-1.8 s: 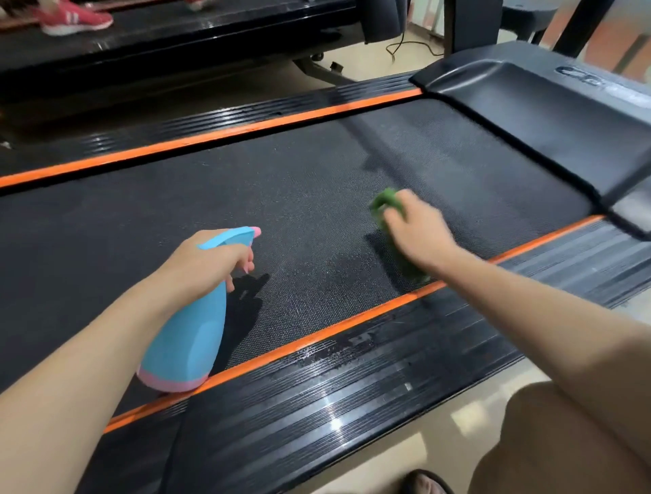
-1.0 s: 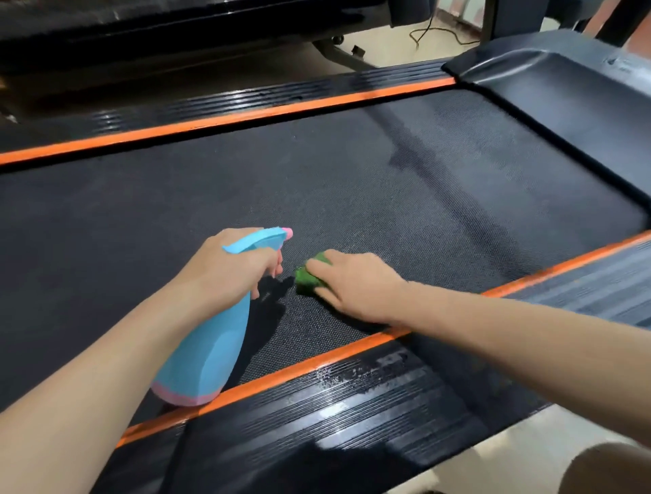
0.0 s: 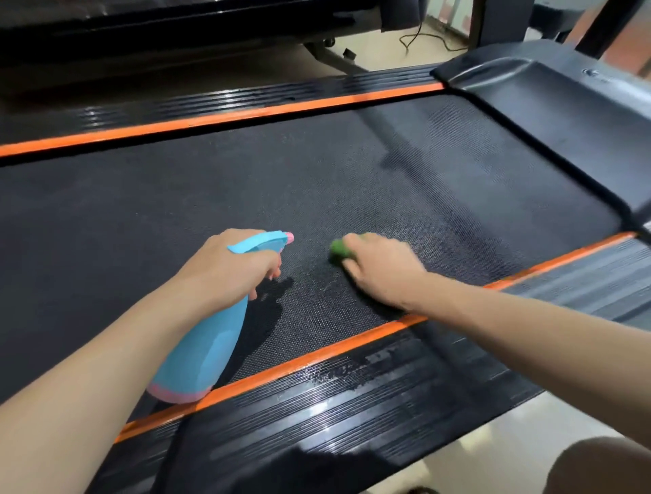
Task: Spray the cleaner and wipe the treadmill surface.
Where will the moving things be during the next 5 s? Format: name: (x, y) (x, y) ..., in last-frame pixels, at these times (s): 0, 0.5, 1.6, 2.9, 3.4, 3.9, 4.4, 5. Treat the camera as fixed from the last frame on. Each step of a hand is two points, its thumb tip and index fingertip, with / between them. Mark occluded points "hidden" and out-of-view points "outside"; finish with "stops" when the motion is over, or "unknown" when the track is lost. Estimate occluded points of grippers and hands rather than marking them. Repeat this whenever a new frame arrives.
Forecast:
blue spray bottle with pink trim: (212, 331) (223, 331) (148, 326) (138, 336) (267, 303) (407, 255) (458, 249) (470, 246)
green cleaning cloth: (342, 250) (345, 246) (356, 212) (297, 218) (410, 218) (449, 218) (474, 234) (519, 223)
left hand: (277, 265)/(293, 264) (286, 272)/(299, 272) (180, 254)/(204, 231) (165, 256)/(199, 236) (309, 234)/(317, 232) (438, 201)/(439, 215) (493, 210)/(499, 220) (502, 208)/(511, 216)
right hand: (344, 257)/(340, 246) (344, 258)/(346, 246) (354, 219)/(352, 210) (299, 224)/(308, 218) (412, 225)/(414, 214) (454, 224)/(448, 213) (481, 237)/(470, 225) (525, 233)/(513, 222)

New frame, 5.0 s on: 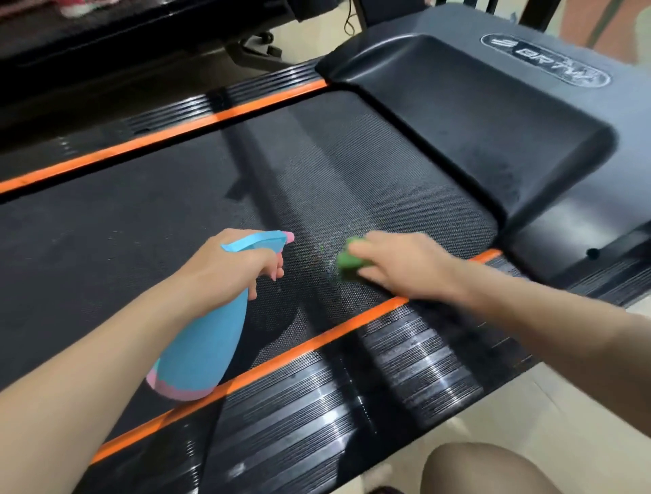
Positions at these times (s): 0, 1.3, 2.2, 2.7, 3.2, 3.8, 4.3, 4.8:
blue spray bottle with pink trim: (214, 326) (214, 323) (316, 281) (265, 277) (275, 281) (258, 272) stops
green cleaning cloth: (351, 259) (372, 240) (538, 203) (494, 210) (524, 210) (354, 230) (329, 243) (416, 207)
left hand: (273, 263)/(293, 269) (275, 264)/(303, 251) (362, 214)/(372, 207) (300, 199)/(311, 198) (332, 225)/(341, 230) (293, 206)/(314, 196) (285, 207)/(308, 183) (276, 204)/(299, 192)
right hand: (355, 271)/(349, 256) (372, 244)/(383, 238) (562, 174)/(559, 176) (504, 188)/(506, 189) (535, 179)/(536, 184) (356, 239)/(363, 227) (336, 251)/(339, 241) (417, 210)/(427, 214)

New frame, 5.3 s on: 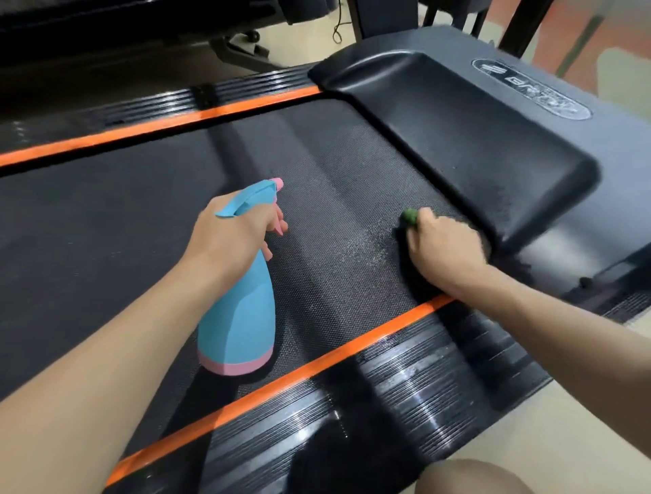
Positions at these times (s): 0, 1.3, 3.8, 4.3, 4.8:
green cleaning cloth: (411, 218) (288, 218) (350, 209) (365, 262) (373, 215)
left hand: (270, 215)/(290, 193) (261, 214)/(277, 201) (250, 212)/(272, 210) stops
right hand: (408, 223)/(421, 226) (298, 222)/(293, 215) (352, 207)/(361, 203) (362, 261)/(372, 256) (373, 247)/(372, 238)

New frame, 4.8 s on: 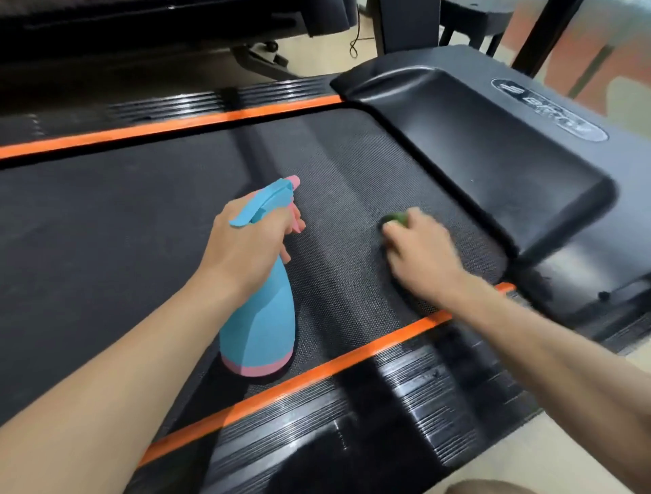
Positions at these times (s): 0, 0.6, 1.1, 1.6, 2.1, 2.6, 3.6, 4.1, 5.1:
blue spray bottle with pink trim: (262, 292) (259, 288) (260, 286) (257, 286) (256, 286) (252, 289) outside outside (58, 389)
green cleaning cloth: (394, 221) (359, 247) (302, 267) (309, 197) (305, 209) (329, 236) outside outside (193, 331)
left hand: (285, 213)/(305, 203) (278, 217)/(298, 205) (277, 214)/(298, 205) (269, 215)/(292, 209) (265, 216)/(288, 212) (259, 214)/(280, 198) outside outside (130, 299)/(170, 241)
right hand: (392, 252)/(392, 243) (366, 258)/(368, 242) (313, 287)/(307, 267) (317, 207)/(311, 199) (319, 222)/(314, 215) (340, 247)/(344, 243) outside outside (194, 287)/(205, 289)

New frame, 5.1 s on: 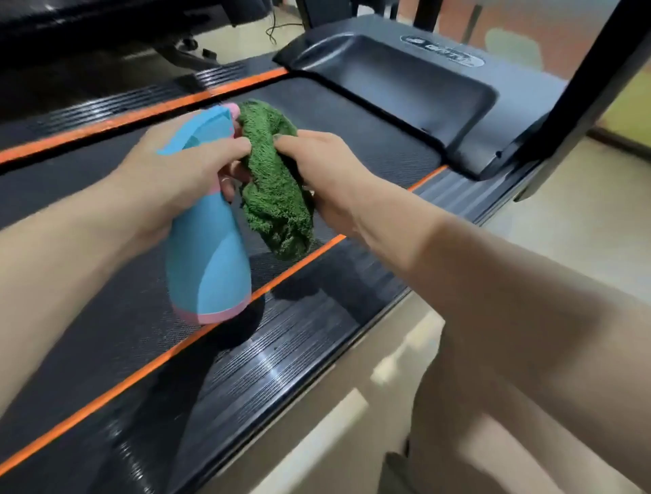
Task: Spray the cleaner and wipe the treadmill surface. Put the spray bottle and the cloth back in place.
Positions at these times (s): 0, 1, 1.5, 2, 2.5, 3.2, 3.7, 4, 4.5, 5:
blue spray bottle with pink trim: (206, 224) (542, 179) (489, 205) (567, 227) outside outside outside outside outside outside
green cleaning cloth: (273, 181) (571, 173) (504, 184) (616, 232) outside outside outside outside outside outside
left hand: (252, 141)/(250, 125) (622, 145)/(583, 119) (534, 176)/(535, 157) (634, 209)/(628, 191) outside outside outside outside outside outside
right hand: (271, 150)/(268, 165) (574, 158)/(539, 157) (507, 175)/(490, 171) (624, 215)/(602, 210) outside outside outside outside outside outside

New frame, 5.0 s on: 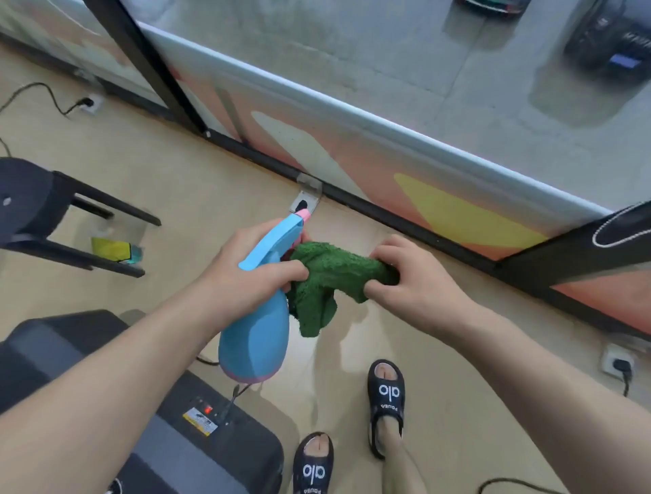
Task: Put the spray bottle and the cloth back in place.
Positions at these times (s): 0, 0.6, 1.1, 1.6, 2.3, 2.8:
blue spray bottle with pink trim: (260, 311) (135, 211) (1, 154) outside outside outside
green cleaning cloth: (331, 279) (183, 155) (30, 100) outside outside outside
left hand: (309, 272)/(307, 256) (127, 155)/(124, 146) outside outside outside outside
right hand: (368, 280)/(368, 280) (186, 143)/(197, 135) (35, 90)/(29, 57) outside outside (4, 174)/outside

